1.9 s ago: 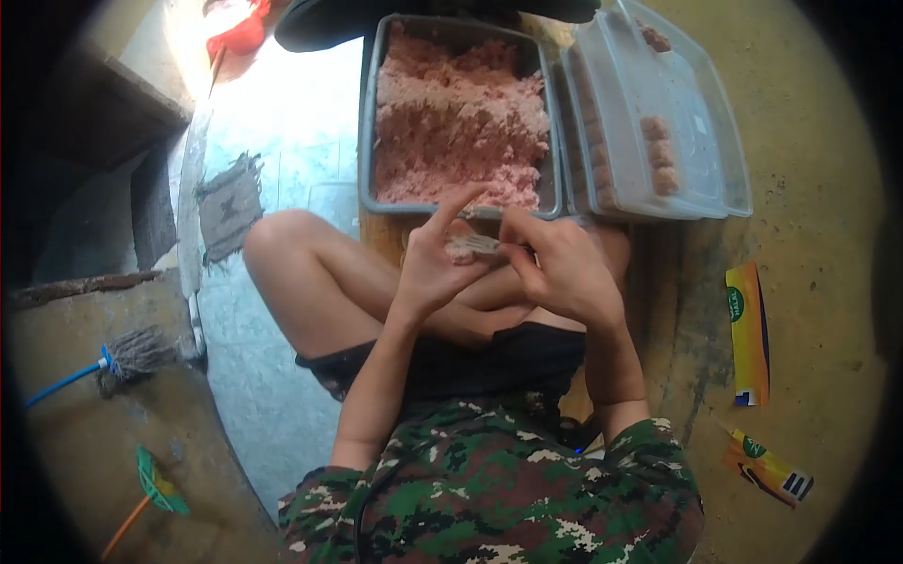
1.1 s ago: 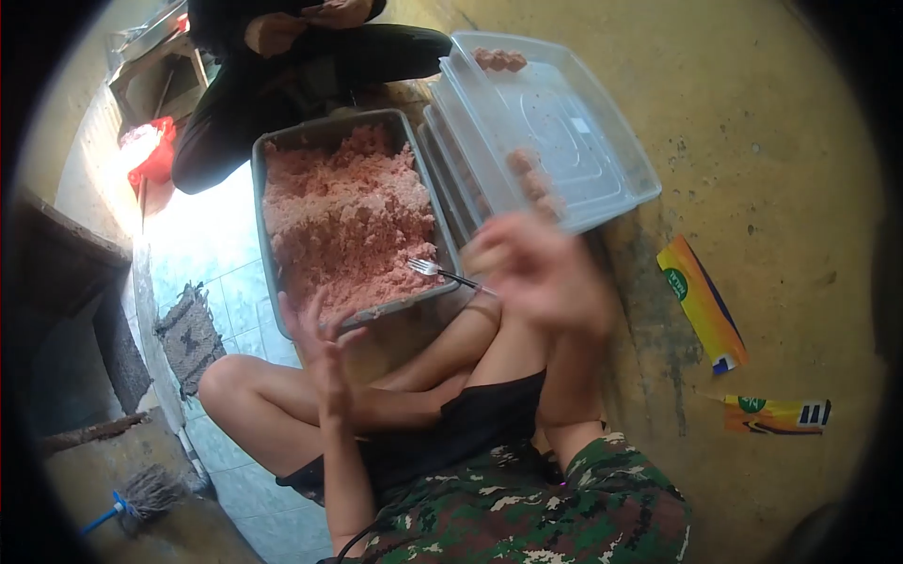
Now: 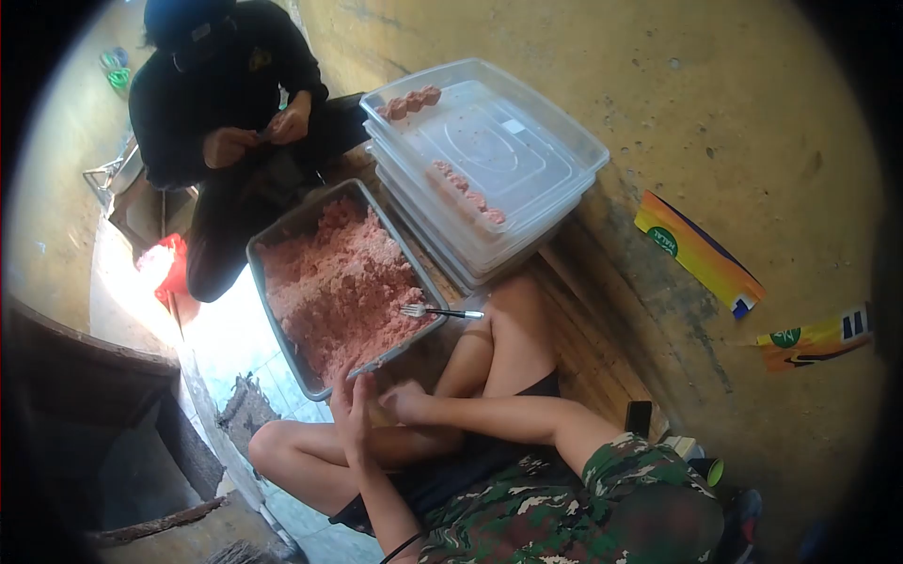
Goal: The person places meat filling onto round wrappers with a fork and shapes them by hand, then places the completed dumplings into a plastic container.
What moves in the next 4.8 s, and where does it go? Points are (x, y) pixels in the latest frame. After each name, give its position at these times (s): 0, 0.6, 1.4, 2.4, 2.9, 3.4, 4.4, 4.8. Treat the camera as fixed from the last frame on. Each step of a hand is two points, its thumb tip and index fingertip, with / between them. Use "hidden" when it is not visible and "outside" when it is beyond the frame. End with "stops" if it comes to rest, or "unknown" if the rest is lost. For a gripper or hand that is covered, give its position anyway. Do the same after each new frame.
metal fork: (442, 312) (442, 312) (409, 293) hidden hidden (376, 389) (378, 354) (380, 356)
round wrapper dumpling: hidden (410, 405) (406, 375) (407, 376) (396, 383) (346, 383) (351, 393) (357, 395)
left hand: (361, 378)/(353, 359) (318, 420)/(315, 396) (379, 387)/(411, 349) (402, 382)/(420, 348) (395, 382)/(411, 355) (312, 377)/(327, 351) (320, 380)/(338, 353) (326, 382)/(343, 354)
right hand: (389, 412)/(389, 408) (415, 383)/(399, 388) (414, 297)/(417, 294) (407, 312)/(414, 308) (375, 328)/(382, 324) (375, 386)/(373, 381) (372, 355)/(370, 350) (377, 359)/(374, 357)

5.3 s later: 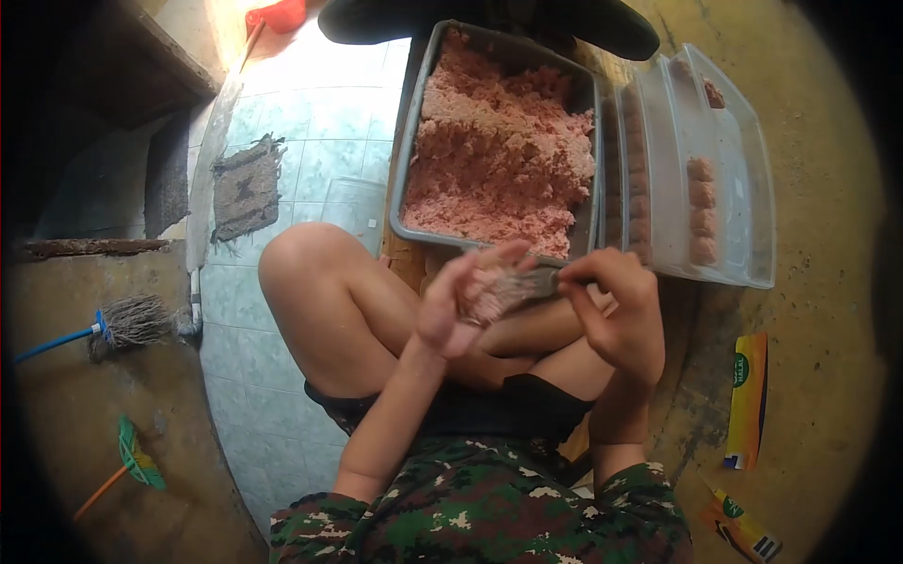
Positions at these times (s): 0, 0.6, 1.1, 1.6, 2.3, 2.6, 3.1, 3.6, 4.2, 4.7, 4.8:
metal fork: (550, 282) (552, 271) (552, 293) (529, 301) (547, 284) (533, 305) (503, 312) (529, 293) (564, 265) (556, 246) (515, 263)
round wrapper dumpling: (483, 296) (486, 291) (508, 308) (504, 302) (488, 293) (483, 276) (476, 286) (416, 272) (465, 291) (487, 295) (485, 286)
left hand: (469, 247)/(515, 238) (466, 249)/(522, 238) (541, 324)/(530, 255) (543, 321)/(526, 233) (534, 326)/(509, 221) (522, 295)/(501, 211) (511, 301)/(492, 228) (476, 294)/(441, 198) (494, 320)/(501, 238) (514, 306)/(500, 219) (518, 304)/(505, 214)
right hand: (572, 285)/(570, 281) (558, 284)/(559, 278) (562, 299)/(559, 290) (553, 323)/(546, 318) (537, 301)/(535, 295) (532, 332)/(534, 343) (506, 341)/(513, 344) (508, 214)/(510, 217) (589, 294)/(589, 284) (593, 287)/(593, 276) (566, 292)/(565, 285)

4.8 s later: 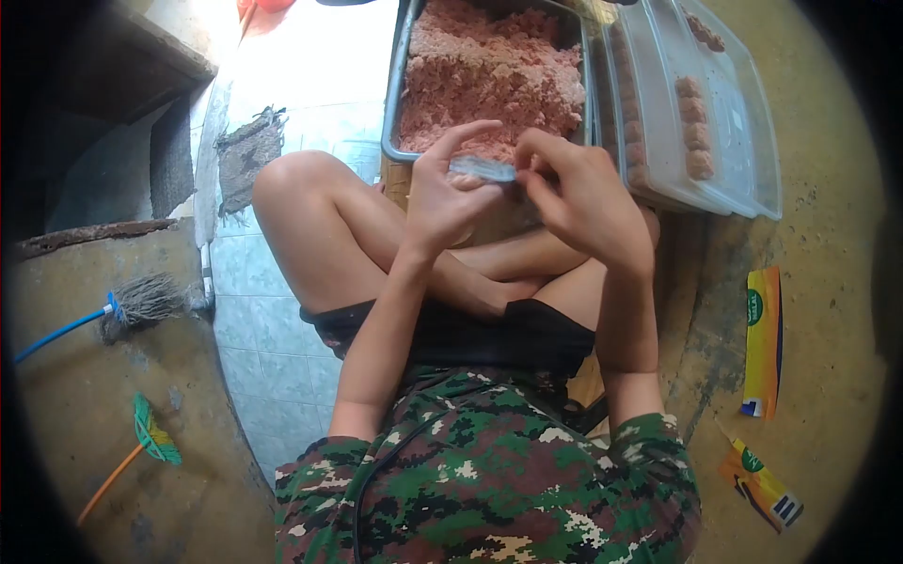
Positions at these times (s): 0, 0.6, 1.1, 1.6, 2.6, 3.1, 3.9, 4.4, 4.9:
metal fork: (505, 172) (526, 185) (559, 181) (530, 163) (566, 150) stops
round wrapper dumpling: (470, 180) (473, 187) (471, 174) (444, 187) (713, 167) (718, 173) stops
round wrapper dumpling: hidden hidden hidden hidden hidden hidden (515, 237) (528, 216) (496, 237)
plain round wrapper: hidden hidden hidden hidden hidden hidden (509, 238) (532, 217) (562, 229)
left hand: (503, 196)/(483, 112) (507, 199)/(493, 101) (509, 208)/(493, 116) (499, 222)/(495, 130) (530, 176)/(497, 122) (458, 149)/(436, 111) (486, 188)/(487, 163) (521, 242)/(519, 202) (480, 237)/(479, 223)
right hand: (546, 169)/(545, 162) (548, 181)/(553, 179) (571, 182)/(577, 178) (572, 158)/(573, 154) (733, 163)/(718, 157) (453, 221)/(456, 221) (535, 236)/(524, 236) (523, 198)/(524, 204) (567, 203)/(571, 205)

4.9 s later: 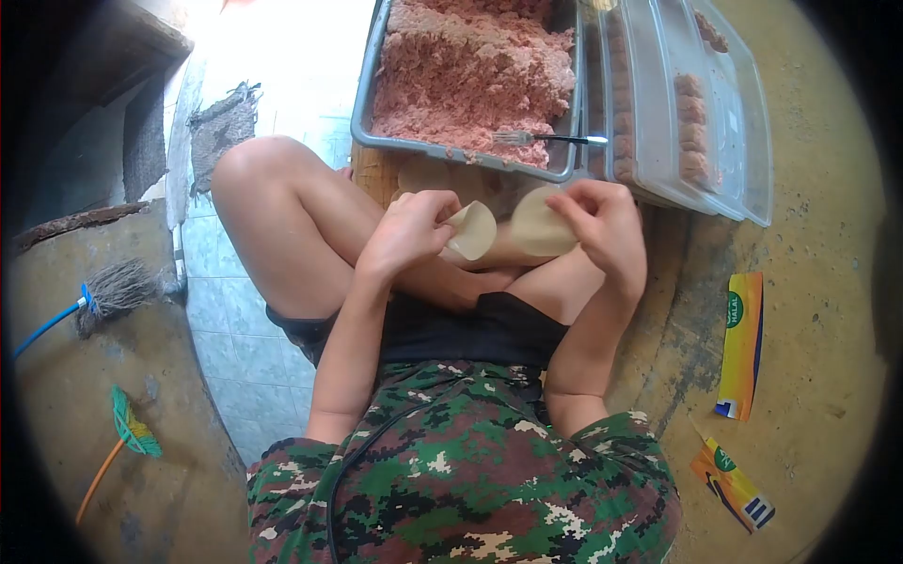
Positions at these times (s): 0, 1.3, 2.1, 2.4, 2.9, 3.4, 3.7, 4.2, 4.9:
metal fork: (549, 138) (598, 90) (538, 112) (507, 126) (501, 141) (495, 157) (558, 113) (508, 143) (516, 163)
round wrapper dumpling: (471, 230) (486, 228) (483, 206) (430, 199) (399, 160) (452, 164) (390, 157) (396, 154) (457, 189)
plain round wrapper: (542, 223) (415, 179) hidden hidden hidden hidden hidden hidden hidden
left hand: (453, 230)/(454, 214) (497, 193)/(514, 191) (486, 179)/(506, 175) (424, 161)/(443, 153) (367, 124)/(392, 103) (419, 117)/(472, 114) (381, 125)/(413, 102) (361, 125)/(383, 100) (429, 120)/(508, 134)
right hand: (549, 199)/(554, 201) (565, 112)/(564, 117) (493, 121)/(495, 124) (512, 131)/(518, 129) (500, 127)/(500, 125) (517, 163)/(519, 153) (558, 110)/(562, 109) (514, 138)/(515, 136) (533, 160)/(534, 152)

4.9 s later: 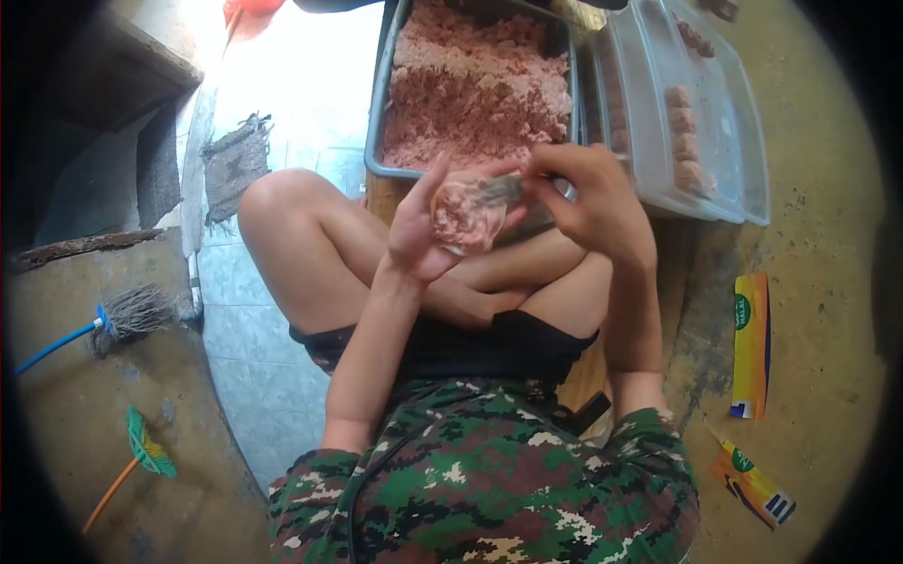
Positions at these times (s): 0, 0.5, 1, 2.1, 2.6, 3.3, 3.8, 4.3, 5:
metal fork: (519, 188) (489, 221) (519, 195) (510, 214) (530, 203) (491, 216) (512, 191) (528, 144) (522, 204)
round wrapper dumpling: (467, 214) (441, 197) (453, 194) (455, 211) (443, 185) (447, 191) (440, 193) (402, 174) (477, 206)
left hand: (439, 152)/(511, 161) (444, 165)/(454, 144) (424, 141)/(475, 132) (497, 209)/(430, 117) (520, 205)/(402, 126) (487, 198)/(451, 123) (470, 194)/(448, 120) (446, 182)/(378, 97) (511, 243)/(488, 137)
right hand: (534, 184)/(535, 176) (507, 225)/(500, 209) (523, 195)/(527, 189) (523, 233)/(521, 229) (499, 224)/(498, 199) (489, 232)/(487, 237) (534, 196)/(524, 192) (528, 147)/(532, 149) (529, 213)/(534, 202)

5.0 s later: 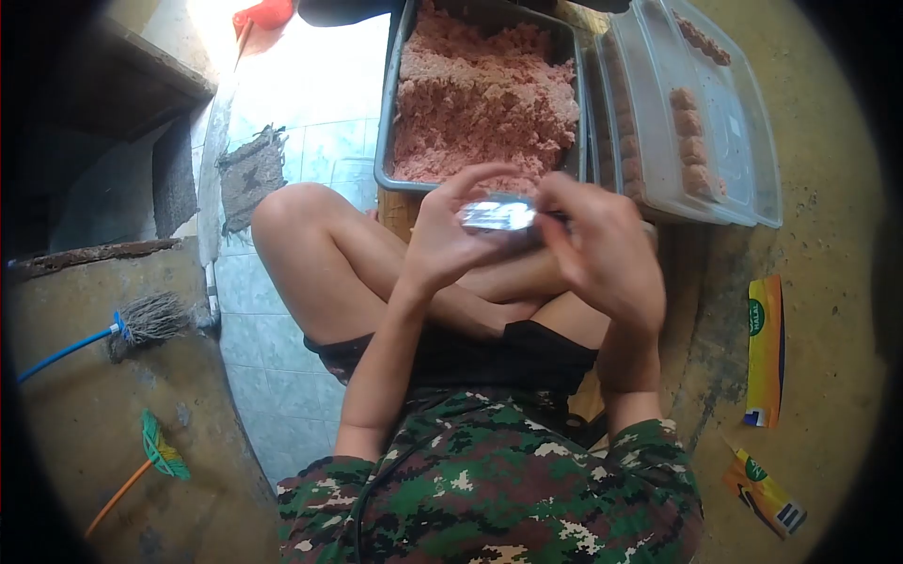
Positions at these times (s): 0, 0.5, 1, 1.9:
metal fork: (525, 216) (523, 220) (544, 123) (542, 205)
round wrapper dumpling: (483, 219) (476, 224) (425, 198) (494, 222)
left hand: (517, 254)/(492, 149) (496, 239)/(496, 162) (467, 196)/(407, 101) (524, 246)/(513, 135)
right hand: (532, 225)/(536, 214) (547, 214)/(549, 208) (495, 142)/(498, 143) (565, 216)/(573, 206)

